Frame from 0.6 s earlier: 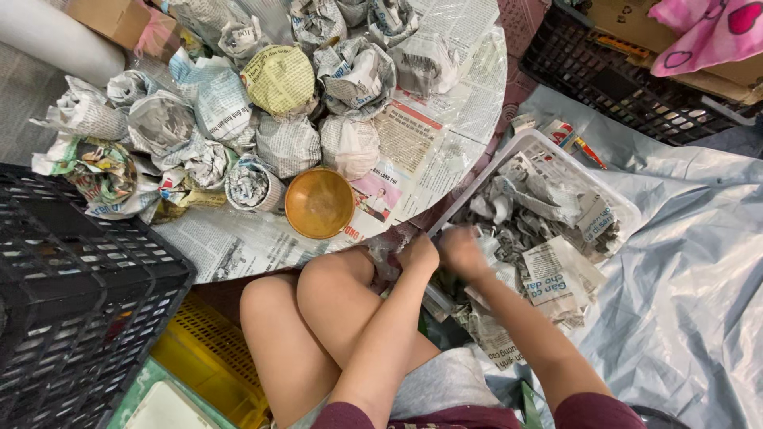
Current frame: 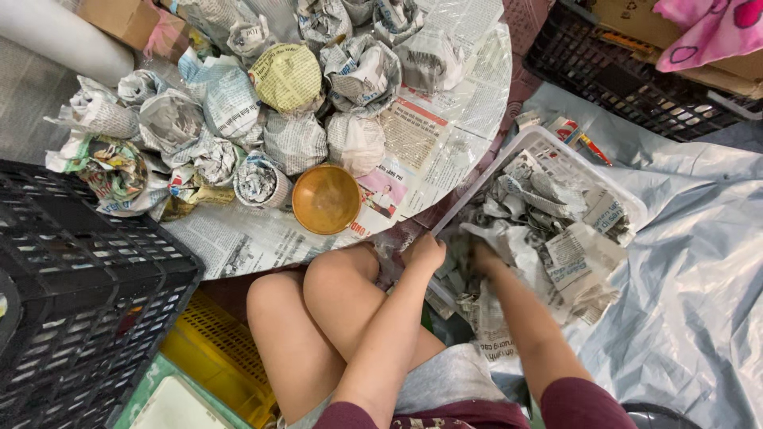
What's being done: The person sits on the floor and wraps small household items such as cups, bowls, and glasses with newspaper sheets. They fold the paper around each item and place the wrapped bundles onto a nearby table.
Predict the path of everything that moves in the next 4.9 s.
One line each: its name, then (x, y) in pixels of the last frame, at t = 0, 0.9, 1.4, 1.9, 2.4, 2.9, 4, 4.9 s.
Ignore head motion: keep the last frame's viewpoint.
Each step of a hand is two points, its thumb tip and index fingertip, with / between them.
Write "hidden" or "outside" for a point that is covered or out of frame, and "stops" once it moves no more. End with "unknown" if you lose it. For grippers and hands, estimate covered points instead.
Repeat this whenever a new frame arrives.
newspaper sheet with blue headline: hidden hidden hidden hidden (497, 229) (417, 267) (318, 327) (324, 370)
left hand: (439, 239)/(429, 237) (440, 241)/(428, 237) (440, 237)/(427, 233) (439, 236)/(427, 232) (460, 230)/(459, 224) (382, 263)/(365, 243) (255, 326)/(279, 303) (190, 331)/(214, 310)
right hand: (468, 265)/(467, 249) (456, 259)/(451, 246) (442, 255)/(450, 247) (448, 246)/(449, 235) (500, 230)/(501, 213) (444, 276)/(438, 269) (376, 283)/(378, 272) (398, 312)/(400, 326)

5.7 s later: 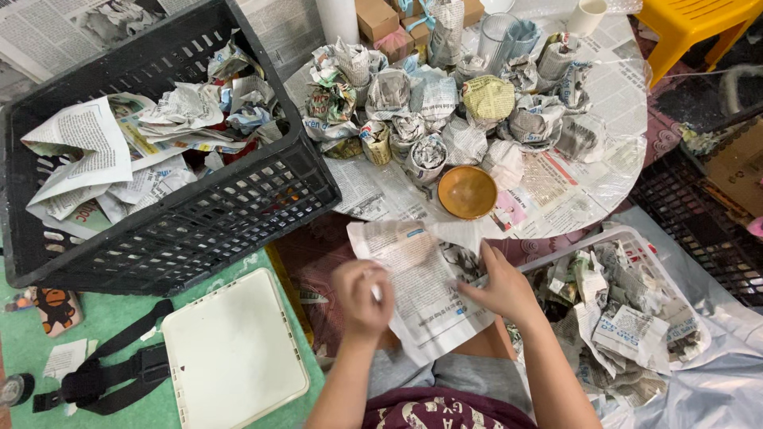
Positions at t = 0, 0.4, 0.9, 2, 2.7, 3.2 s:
orange-brown wooden bowl: (467, 192) (467, 192) (461, 190) (448, 246) (415, 261) (424, 265)
newspaper sheet with blue headline: (423, 286) (418, 280) (423, 267) (413, 279) (410, 277) (432, 281)
left hand: (388, 272)/(384, 276) (463, 274)/(449, 228) (470, 282)/(450, 227) (415, 263)/(405, 235) (359, 253)/(366, 250) (415, 293)/(409, 277)
right hand: (457, 286)/(480, 236) (493, 281)/(488, 240) (478, 202)/(474, 210) (469, 254)/(461, 254) (439, 245)/(438, 231) (459, 245)/(476, 224)

